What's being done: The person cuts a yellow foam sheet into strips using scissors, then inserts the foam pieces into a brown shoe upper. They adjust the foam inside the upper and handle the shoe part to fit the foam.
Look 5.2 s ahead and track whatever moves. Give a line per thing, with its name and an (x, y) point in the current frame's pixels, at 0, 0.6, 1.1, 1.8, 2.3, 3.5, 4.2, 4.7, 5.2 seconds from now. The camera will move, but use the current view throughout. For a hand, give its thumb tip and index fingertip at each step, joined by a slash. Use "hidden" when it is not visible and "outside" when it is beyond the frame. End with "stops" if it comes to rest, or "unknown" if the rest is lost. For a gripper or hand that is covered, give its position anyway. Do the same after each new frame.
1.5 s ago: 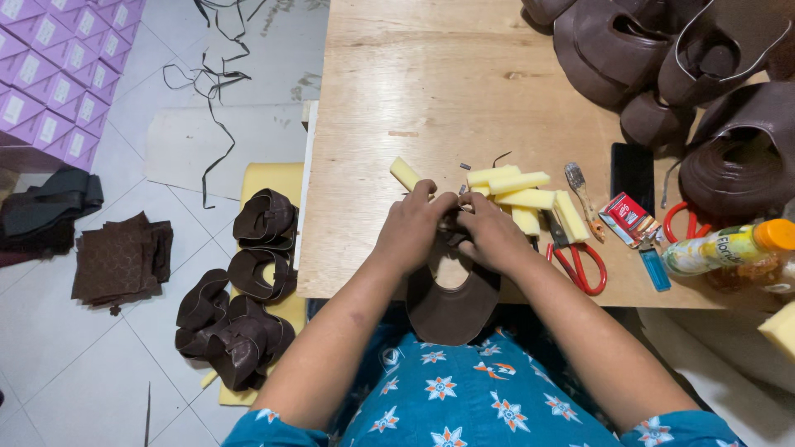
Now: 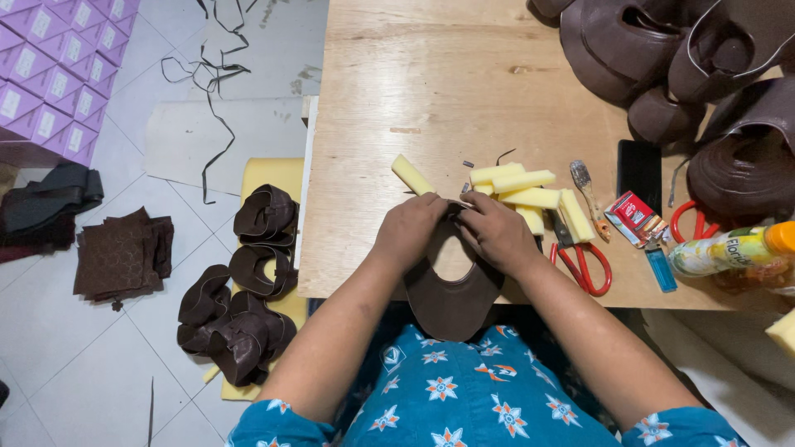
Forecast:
brown leather shoe upper: (452, 288) (466, 291) (469, 289) (482, 294) stops
left hand: (436, 218)/(444, 209) (445, 221)/(440, 193) (446, 220)/(450, 212) (440, 226)/(442, 212) (442, 227)/(445, 217) (455, 230)/(469, 222) (452, 234)/(470, 233) (454, 233)/(456, 231) (452, 232)/(455, 228)
right hand: (461, 228)/(462, 217) (461, 224)/(466, 209) (462, 225)/(468, 210) (476, 230)/(477, 219) (481, 230)/(473, 217) (478, 239)/(478, 222) (483, 241)/(484, 207) (479, 231)/(482, 223) (477, 227)/(487, 228)

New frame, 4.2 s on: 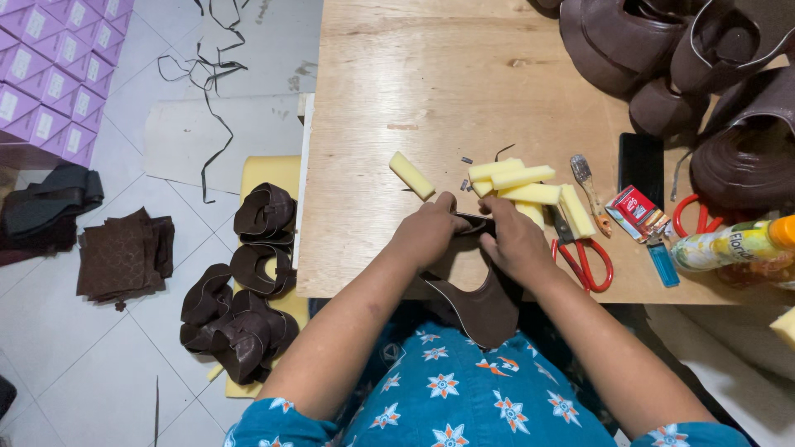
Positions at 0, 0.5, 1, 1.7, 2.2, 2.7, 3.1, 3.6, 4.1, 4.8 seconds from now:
brown leather shoe upper: (482, 296) (482, 293) (483, 293) (481, 291) (482, 292) (480, 293) (481, 293) (459, 287) stops
left hand: (452, 231)/(470, 229) (454, 229)/(456, 228) (452, 228)/(455, 224) (450, 226)/(448, 226) (447, 223)/(450, 223) (451, 222)/(446, 214) (449, 211)/(441, 191) (431, 218)/(441, 188) (424, 218)/(432, 200) (435, 224)/(449, 206)
right hand: (483, 237)/(484, 203) (480, 227)/(482, 219) (477, 224)/(487, 224) (467, 223)/(472, 213) (470, 221)/(469, 214) (462, 227)/(460, 216) (455, 224)/(464, 213) (473, 217)/(477, 190) (468, 225)/(454, 210) (457, 225)/(450, 208)

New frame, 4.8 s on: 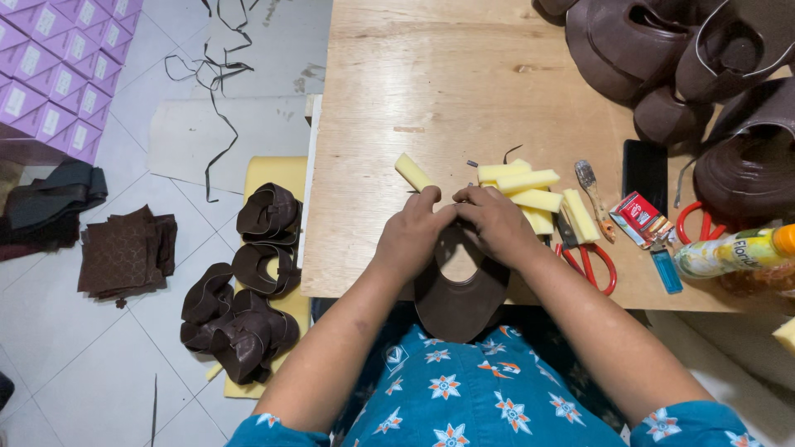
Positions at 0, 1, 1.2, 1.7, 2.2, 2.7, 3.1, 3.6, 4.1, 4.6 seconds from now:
left hand: (439, 227)/(453, 209) (431, 227)/(440, 218) (432, 224)/(438, 214) (440, 220)/(443, 215) (442, 218)/(442, 210) (444, 218)/(443, 212) (444, 221)/(454, 213) (450, 215)/(445, 209) (446, 215)/(448, 208) (439, 216)/(445, 211)
right hand: (461, 228)/(454, 211) (463, 231)/(451, 215) (465, 220)/(457, 207) (466, 220)/(465, 208) (474, 221)/(470, 213) (476, 221)/(472, 210) (474, 226)/(470, 210) (485, 219)/(481, 193) (472, 211)/(470, 196) (461, 222)/(454, 194)

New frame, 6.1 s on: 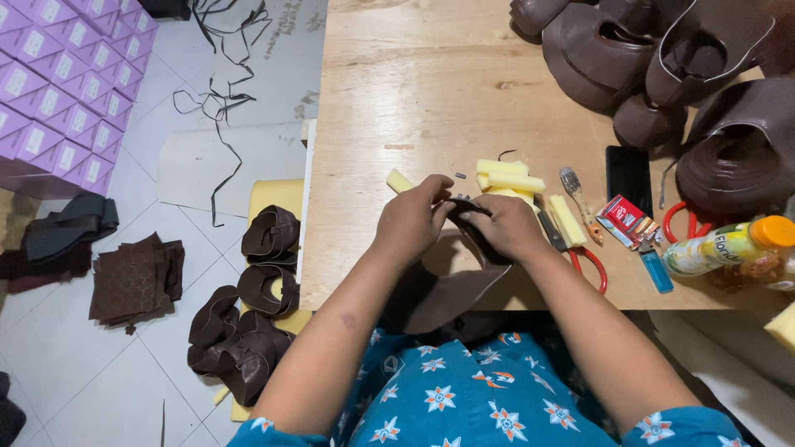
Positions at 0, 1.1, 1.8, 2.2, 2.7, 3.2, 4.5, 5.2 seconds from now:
brown leather shoe upper: (450, 276) (484, 196) (464, 230) (467, 225) (472, 208) (452, 228) (494, 204) (481, 208)
left hand: (455, 200)/(451, 180) (434, 211)/(435, 199) (447, 229)/(440, 211) (441, 227)/(432, 212) (429, 219)/(439, 235) (427, 221)/(443, 221) (436, 234)/(436, 234) (423, 239)/(423, 235)
right hand: (465, 216)/(469, 210) (465, 215)/(454, 202) (459, 227)/(445, 225) (471, 222)/(455, 217) (460, 219)/(453, 207) (455, 222)/(445, 210) (463, 223)/(452, 236) (464, 223)/(449, 214)

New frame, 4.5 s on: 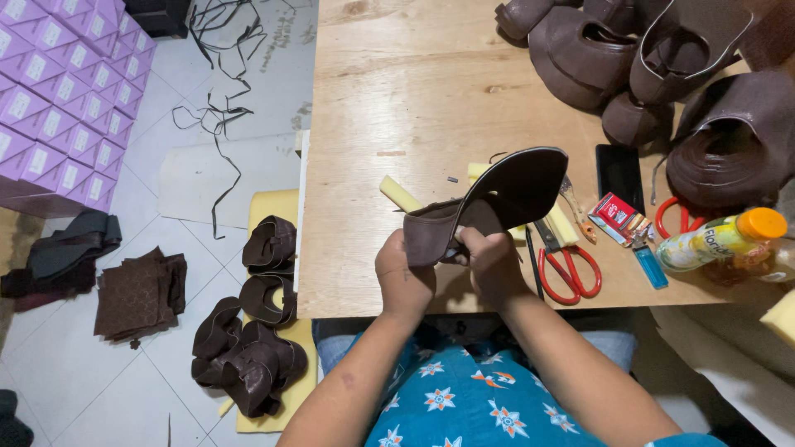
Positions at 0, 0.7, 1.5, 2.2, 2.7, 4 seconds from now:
brown leather shoe upper: (487, 206) (474, 211) (422, 202) (544, 236) (452, 286) (460, 214)
left hand: (430, 238)/(431, 238) (418, 243)/(419, 240) (411, 220)/(408, 223) (444, 237)/(434, 206) (428, 219)/(428, 219) (448, 218)/(451, 215)
right hand: (457, 226)/(447, 240) (458, 226)/(443, 218) (469, 250)/(459, 231) (492, 215)/(477, 211) (479, 213)/(465, 214) (462, 221)/(452, 215)

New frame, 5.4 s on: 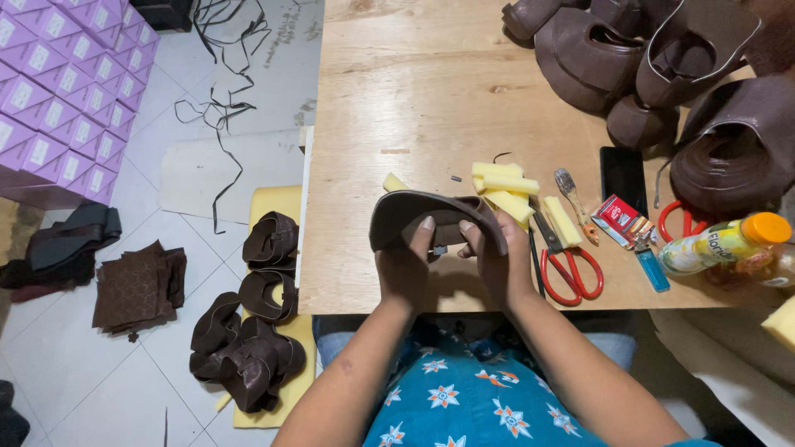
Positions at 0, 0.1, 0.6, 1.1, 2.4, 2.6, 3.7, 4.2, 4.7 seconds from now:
brown leather shoe upper: (435, 221) (424, 220) (447, 225) (371, 188) (431, 196) (474, 241) (402, 204) (415, 179) (462, 190)
left hand: (427, 222)/(425, 218) (415, 222)/(416, 224) (414, 229)/(424, 230) (405, 223)/(419, 218) (415, 232)/(425, 221) (434, 250)/(435, 217) (397, 221)/(416, 229) (421, 229)/(435, 249) (427, 225)/(437, 234)
right hand: (466, 225)/(465, 223) (468, 227)/(471, 228) (472, 226)/(468, 223) (452, 244)/(455, 240) (432, 223)/(435, 232) (433, 216)/(444, 227) (518, 257)/(531, 249) (509, 240)/(505, 222) (468, 224)/(458, 214)

